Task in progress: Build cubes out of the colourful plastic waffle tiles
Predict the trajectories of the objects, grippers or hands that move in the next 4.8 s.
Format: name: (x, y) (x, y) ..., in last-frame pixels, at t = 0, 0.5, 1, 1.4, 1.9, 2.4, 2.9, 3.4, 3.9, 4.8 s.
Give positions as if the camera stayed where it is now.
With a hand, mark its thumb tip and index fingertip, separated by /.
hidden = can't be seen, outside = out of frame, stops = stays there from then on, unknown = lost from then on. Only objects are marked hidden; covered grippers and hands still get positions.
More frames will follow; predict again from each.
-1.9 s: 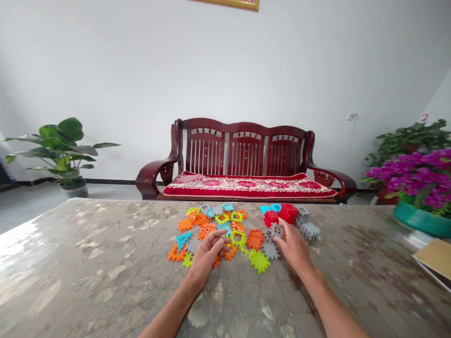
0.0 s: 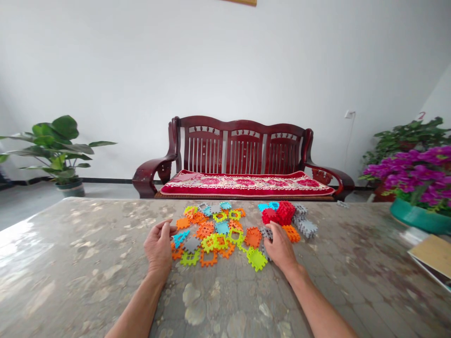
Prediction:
solid lime green waffle tile: (257, 259) (257, 259) (251, 261) (245, 263) (250, 267) stops
left hand: (170, 224)/(172, 221) (176, 225)/(178, 224) (179, 227)/(181, 225) (183, 228)/(185, 225) (183, 229)/(187, 227) (185, 228)/(188, 225) (189, 227)/(189, 224) (193, 232)/(197, 229) (199, 237)/(202, 234) (179, 232)/(182, 225)
right hand: (270, 238)/(265, 227) (269, 234)/(265, 226) (244, 249)/(239, 237) (245, 245)/(242, 233) (267, 253)/(254, 237) (259, 248)/(249, 243) (261, 248)/(252, 245) (260, 247)/(250, 245) (260, 248)/(249, 246) (259, 251)/(247, 247)

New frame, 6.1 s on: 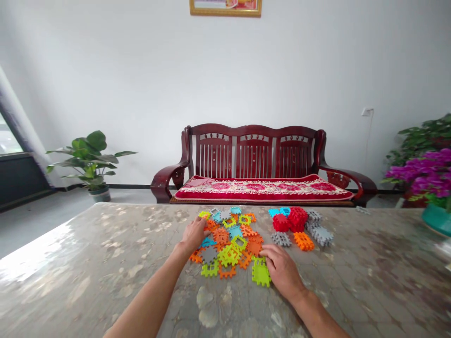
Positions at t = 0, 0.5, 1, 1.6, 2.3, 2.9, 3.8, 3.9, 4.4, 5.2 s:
orange waffle tile: hidden hidden hidden hidden hidden hidden hidden hidden (208, 227) (262, 236)
right hand: (270, 259)/(258, 256) (270, 259)/(258, 256) (270, 259)/(258, 256) (269, 259)/(258, 257) (269, 259)/(257, 256) (269, 259)/(257, 256) (270, 260)/(257, 257) (270, 259)/(257, 257) (270, 260)/(257, 256) (266, 246)/(266, 233)

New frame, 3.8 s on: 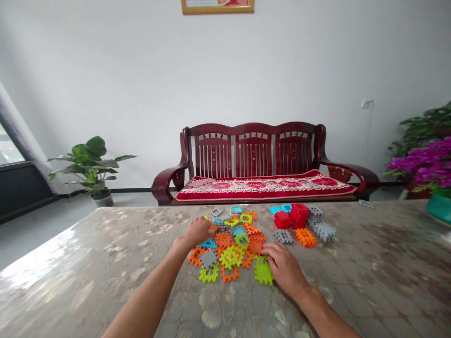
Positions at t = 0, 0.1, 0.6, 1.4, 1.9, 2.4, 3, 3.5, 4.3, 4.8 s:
orange waffle tile: hidden hidden (209, 228) (264, 234) (261, 233) (265, 237) (305, 231) (303, 233) stops
left hand: (211, 231)/(209, 233) (211, 227)/(209, 234) (215, 220)/(212, 227) (265, 235)/(258, 231) (268, 242)/(261, 242) (271, 247)/(268, 248) (167, 236)/(170, 228) (172, 236)/(174, 231) (193, 235)/(195, 230) (192, 236)/(198, 232)
right hand: (272, 258)/(259, 255) (272, 257)/(259, 255) (273, 257)/(259, 255) (268, 244)/(267, 231) (268, 246)/(266, 233) (268, 248)/(268, 239) (308, 235)/(312, 222) (306, 239)/(311, 224) (263, 229)/(256, 221) (257, 221)/(247, 210)

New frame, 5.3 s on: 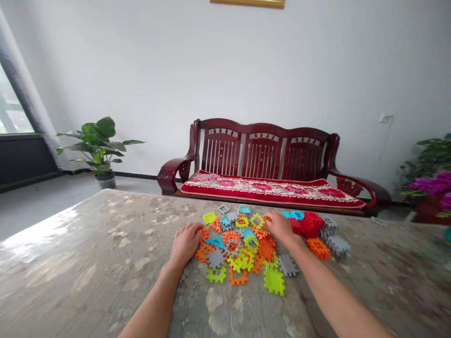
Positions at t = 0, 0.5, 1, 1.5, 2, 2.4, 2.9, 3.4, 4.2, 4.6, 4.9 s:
orange waffle frame tile: (266, 221) (269, 250) (271, 254) (316, 242) (315, 242) (317, 243) stops
right hand: (269, 220)/(263, 219) (284, 261)/(267, 242) (271, 262)/(271, 240) (318, 247)/(325, 233) (317, 249)/(326, 236) (319, 247)/(329, 237) (318, 245)/(325, 235) (270, 237)/(266, 232) (251, 219)/(246, 220) (245, 219)/(243, 216) (242, 225)/(233, 214)

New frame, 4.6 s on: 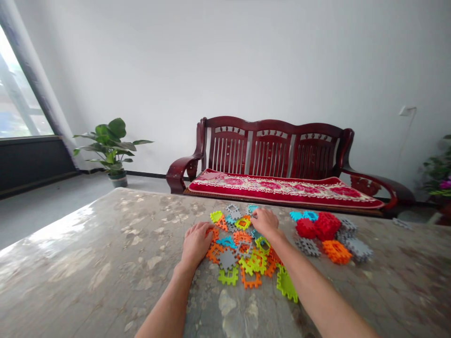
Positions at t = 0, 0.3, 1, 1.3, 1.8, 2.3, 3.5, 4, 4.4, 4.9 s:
orange waffle frame tile: hidden hidden (241, 222) (239, 220) (275, 233) (279, 241) (334, 244) (333, 245) (327, 247) (336, 247)
right hand: (255, 218)/(253, 216) (252, 225)/(243, 213) (245, 227)/(240, 219) (244, 227)/(239, 214) (286, 235)/(277, 231) (281, 248)/(283, 232) (335, 251)/(343, 242) (336, 251)/(341, 242) (321, 246)/(316, 237) (273, 233)/(276, 222)

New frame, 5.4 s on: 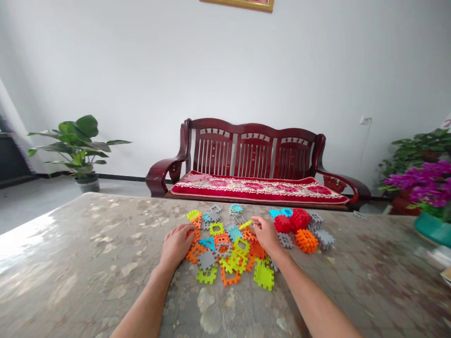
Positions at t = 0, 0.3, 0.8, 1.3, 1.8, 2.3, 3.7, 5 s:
orange waffle tile: (249, 233) (249, 233) (244, 226) (243, 227) (247, 233) (244, 244) (306, 238) (308, 235)
right hand: (256, 227)/(250, 219) (251, 225)/(246, 219) (244, 231)/(247, 230) (246, 225)/(246, 224) (260, 241)/(255, 236) (249, 251)/(244, 237) (267, 237)/(264, 234) (311, 236)/(318, 226)

